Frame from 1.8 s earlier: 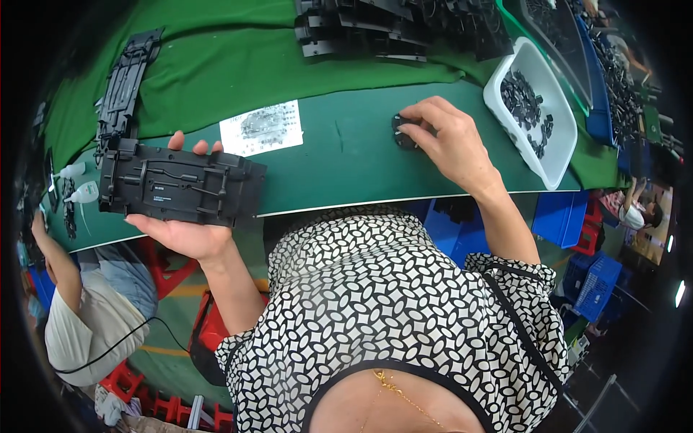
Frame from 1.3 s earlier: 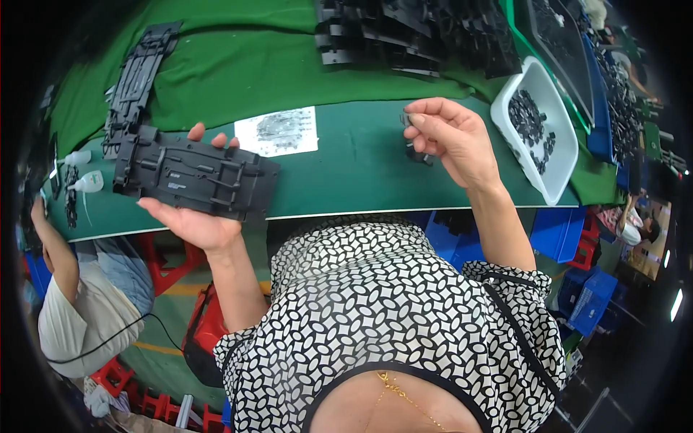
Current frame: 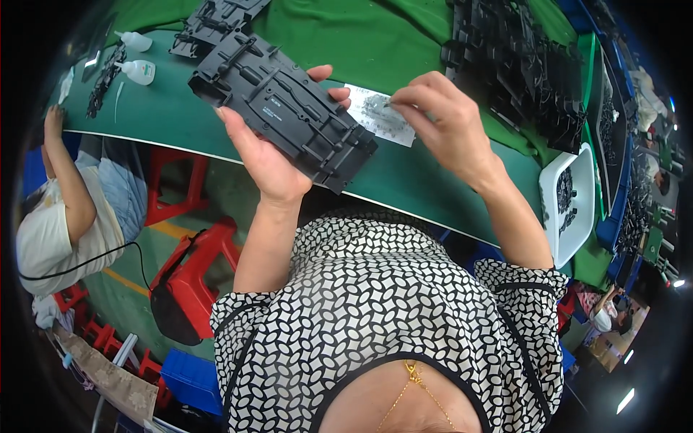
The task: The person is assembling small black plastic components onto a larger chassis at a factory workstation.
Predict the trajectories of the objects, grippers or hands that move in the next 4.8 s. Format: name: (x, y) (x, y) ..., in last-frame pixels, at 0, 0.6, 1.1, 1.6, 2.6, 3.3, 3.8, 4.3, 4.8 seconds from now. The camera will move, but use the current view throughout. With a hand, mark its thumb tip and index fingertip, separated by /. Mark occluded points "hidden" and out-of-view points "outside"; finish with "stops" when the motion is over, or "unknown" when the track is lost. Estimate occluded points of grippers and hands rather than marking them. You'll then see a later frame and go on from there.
black plastic toy car chassis: (284, 110) (283, 110) (283, 109) (305, 102) (333, 108) (318, 95) (310, 106) (296, 101) (320, 103)
small black plastic clip: (387, 104) (384, 108) (385, 111) (361, 186) (346, 191) (353, 174) (348, 187) (345, 180) hidden
left hand: (213, 115)/(288, 57) (211, 114)/(288, 57) (213, 113)/(287, 56) (217, 96)/(310, 55) (246, 79)/(360, 71) (247, 117)/(345, 52) (288, 168)/(345, 66) (241, 124)/(316, 52) (241, 101)/(329, 44)
right hand: (401, 112)/(399, 103) (398, 111)/(400, 105) (405, 115)/(399, 111) (385, 194)/(375, 183) (387, 211)/(369, 192) (373, 176)/(366, 184) (362, 185)/(359, 194) (365, 180)/(366, 187) (374, 215)/(427, 116)

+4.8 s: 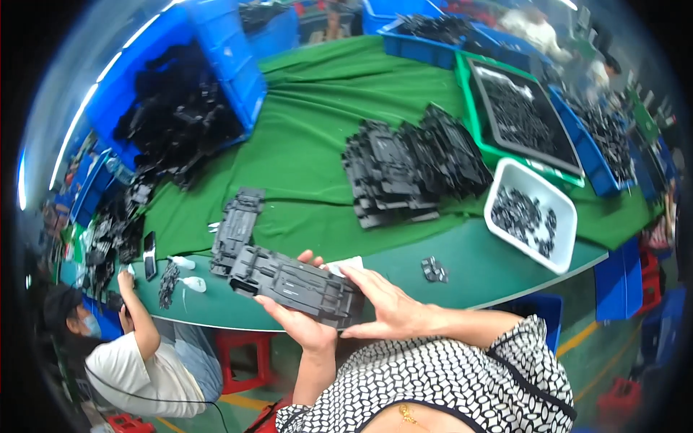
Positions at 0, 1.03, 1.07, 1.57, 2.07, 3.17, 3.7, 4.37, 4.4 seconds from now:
black plastic toy car chassis: (296, 287) (453, 136) (452, 135) (447, 140) (447, 140) (447, 140) (447, 140) hidden hidden
black plastic toy car chassis: (236, 227) (236, 227) (236, 227) (236, 227) (236, 227) (257, 243) (290, 282) (271, 299) (273, 297)
left hand: (254, 299)/(283, 255) (255, 290)/(275, 255) (255, 290)/(275, 255) (258, 292)/(276, 264) (282, 293)/(284, 279) (260, 294)/(264, 267) (262, 289)/(289, 255) (228, 307)/(246, 265) (230, 306)/(249, 264)
right hand: (350, 334)/(344, 267) (466, 155)/(487, 138) (464, 157)/(488, 138) (465, 152)/(478, 122) (304, 238)/(291, 233) (280, 270)/(267, 215) (298, 301)/(293, 244) (450, 253)/(448, 248) (452, 255)/(450, 250)

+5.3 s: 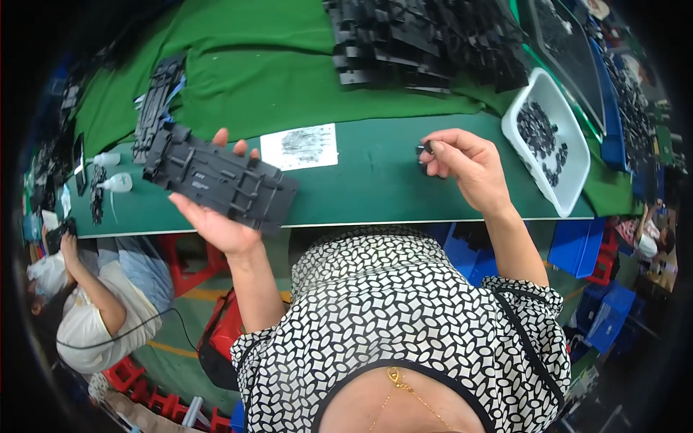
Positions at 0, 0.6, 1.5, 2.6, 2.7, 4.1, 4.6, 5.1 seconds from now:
black plastic toy car chassis: (220, 181) (223, 173) (230, 169) (223, 177) (223, 178) (207, 198) (204, 223) (212, 217)
small black plastic clip: (426, 147) (331, 129) hidden (304, 142) (303, 143) (295, 192) (310, 196) (302, 200)
left hand: (167, 202)/(191, 141) (174, 196)/(204, 138) (184, 187)/(219, 134) (174, 197)/(210, 137) (174, 197)/(210, 137) (165, 245)/(202, 147) (152, 283)/(228, 161) (164, 283)/(226, 156)
right hand: (435, 146)/(423, 141) (342, 134)/(334, 122) (325, 135)/(319, 129) (326, 139)/(319, 137) (327, 138)/(319, 137) (333, 199)/(306, 193) (320, 203)/(326, 216) (318, 212)/(318, 219)

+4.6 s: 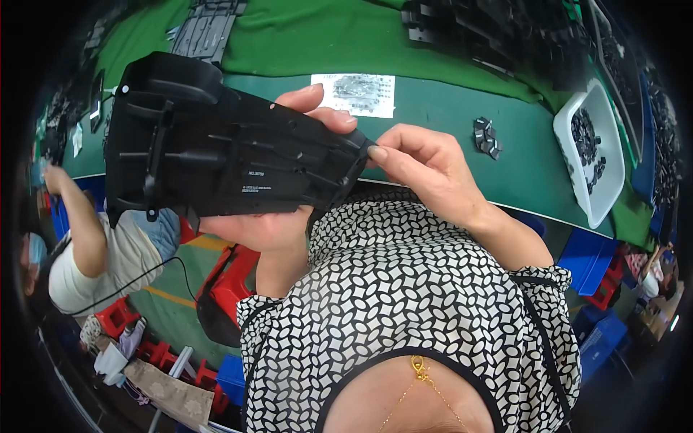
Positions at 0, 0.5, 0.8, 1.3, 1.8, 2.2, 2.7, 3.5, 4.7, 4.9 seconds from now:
black plastic toy car chassis: (238, 152) (250, 147) (246, 128) (256, 119) (252, 119) (251, 121) (256, 116) stops
small black plastic clip: hidden hidden hidden (491, 129) (503, 123) (471, 109) (417, 92) (357, 86) stops
left hand: (159, 220)/(284, 83) (174, 221)/(278, 81) (174, 168)/(222, 80) (191, 138)/(254, 73) (184, 128)/(227, 74) (189, 135)/(242, 78) (197, 141)/(241, 75) (197, 139)/(256, 73) unknown
right hand: (374, 154)/(375, 169) (371, 163)/(367, 172) (477, 146)/(477, 138) (500, 139)/(501, 130) (510, 135)/(506, 125) (527, 114)/(513, 108) (428, 100)/(421, 93) (384, 90)/(373, 83) (377, 86)/(374, 81) (377, 87)/(376, 82)

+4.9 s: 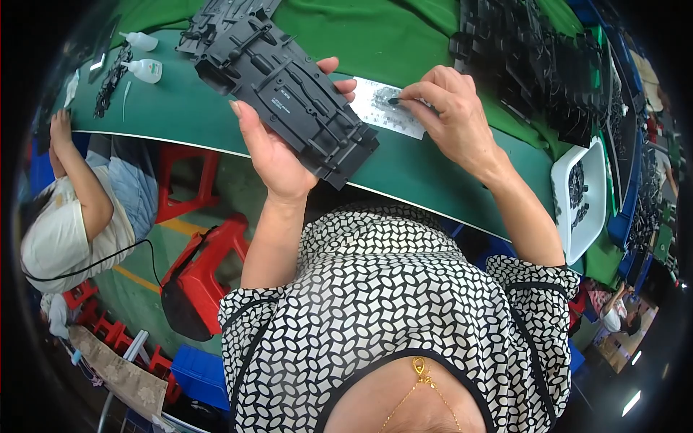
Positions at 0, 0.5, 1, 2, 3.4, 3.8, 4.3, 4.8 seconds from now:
black plastic toy car chassis: (288, 101) (287, 105) (318, 107) (342, 122) (350, 99) (516, 22) (541, 59) hidden
black plastic toy car chassis: (221, 16) (221, 16) (221, 16) (221, 16) (221, 16) (221, 16) (221, 16) (240, 10)
small black plastic clip: (393, 101) (399, 97) (354, 176) (347, 187) hidden hidden hidden hidden
left hand: (222, 105)/(308, 57) (220, 109)/(302, 59) (237, 88)/(327, 54) (278, 93)/(364, 53) (310, 134)/(344, 51) (370, 115)/(341, 25) (251, 65)/(228, 32) (244, 13)/outside
right hand: (410, 104)/(410, 99) (420, 108)/(418, 102) (385, 187)/(373, 172) (389, 207)/(375, 193) (388, 196)/(411, 140) (510, 133)/(518, 80) (556, 47)/(566, 63) (536, 140)/(537, 132)

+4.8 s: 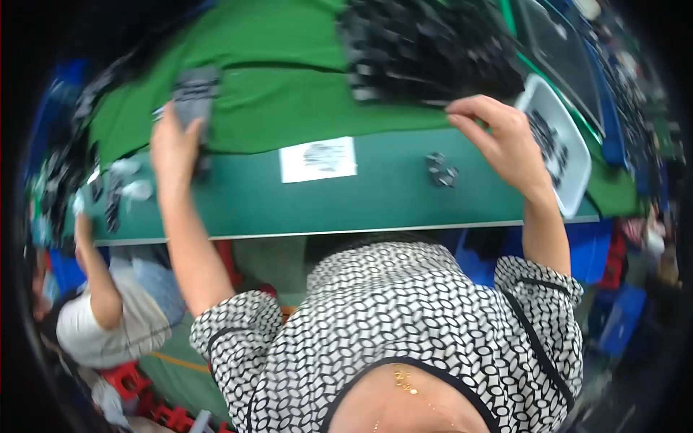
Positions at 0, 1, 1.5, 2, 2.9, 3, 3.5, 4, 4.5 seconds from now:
black plastic toy car chassis: (193, 117) (212, 120) (289, 156) (339, 185) (197, 220) (199, 224) (221, 207) (227, 204) (230, 204)
small black plastic clip: hidden hidden hidden hidden (344, 167) (335, 158) (343, 142) stops
left hand: (196, 121)/(170, 102) (203, 133)/(205, 128) (268, 154)/(282, 141) (280, 163)/(318, 167) (154, 271)/(160, 178) (152, 276)/(158, 183) (168, 250)/(191, 166) (174, 237)/(203, 160) (177, 234)/(210, 158)
right hand: (457, 122)/(456, 113) (472, 176)/(471, 168) (456, 148)/(450, 140) (397, 149)/(393, 146) (347, 161)/(337, 167) (346, 153)/(333, 158) (350, 145)/(342, 136) (348, 134)/(340, 131) (350, 144)/(348, 140)

